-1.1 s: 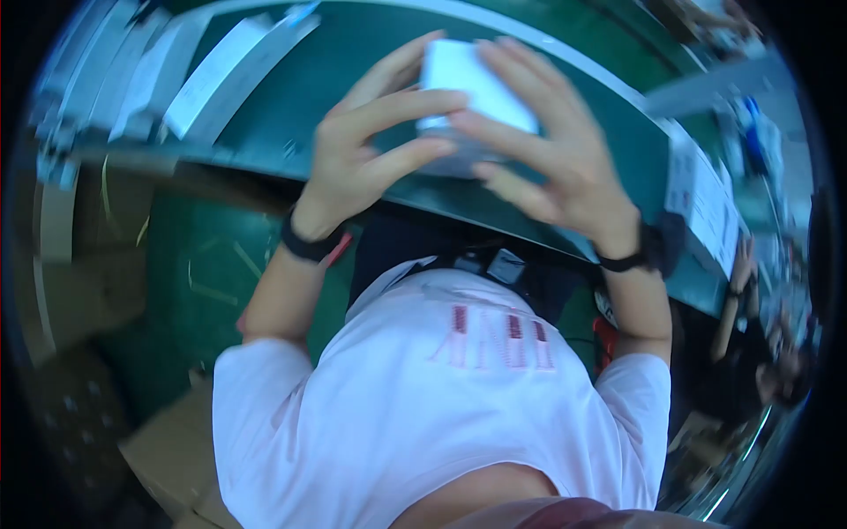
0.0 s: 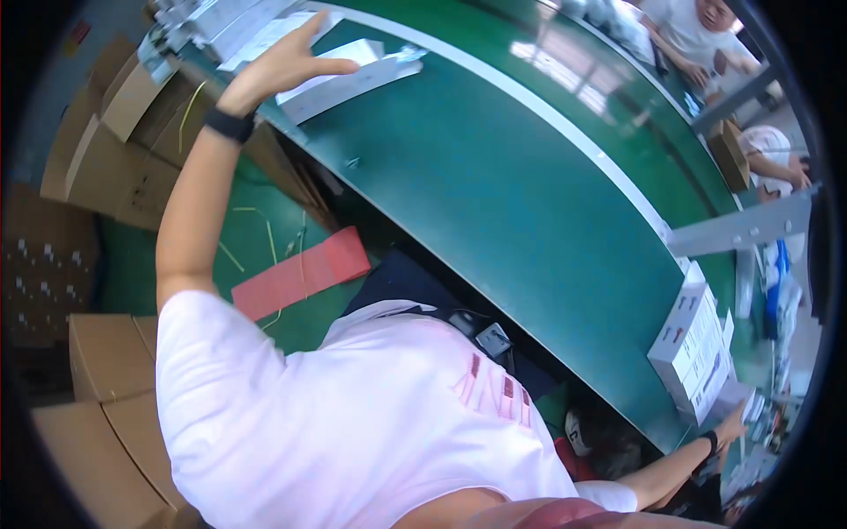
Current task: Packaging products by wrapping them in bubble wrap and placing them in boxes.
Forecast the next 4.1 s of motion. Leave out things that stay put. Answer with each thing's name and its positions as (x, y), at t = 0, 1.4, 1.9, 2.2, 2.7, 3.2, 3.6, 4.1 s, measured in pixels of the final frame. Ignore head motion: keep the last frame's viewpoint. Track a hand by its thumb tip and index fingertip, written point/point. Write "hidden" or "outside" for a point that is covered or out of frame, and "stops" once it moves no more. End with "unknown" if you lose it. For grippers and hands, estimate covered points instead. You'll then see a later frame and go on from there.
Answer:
white product box: (735, 401) (753, 391) (753, 391) (753, 391) hidden hidden hidden hidden
bubble-wrapped light blue product: (745, 282) (745, 282) (768, 253) (809, 266) (606, 254) (510, 227) (499, 230) (495, 218)
left hand: (349, 67)/(326, 11) (510, 327)/(568, 307) (524, 317)/(569, 314) (567, 339)/(626, 282) (531, 281)/(557, 212) (477, 269)/(467, 171) (482, 267)/(468, 184) (447, 263)/(446, 162)
right hand: (745, 396)/(742, 417) (751, 276)/(754, 289) (768, 262)/(769, 258) unknown

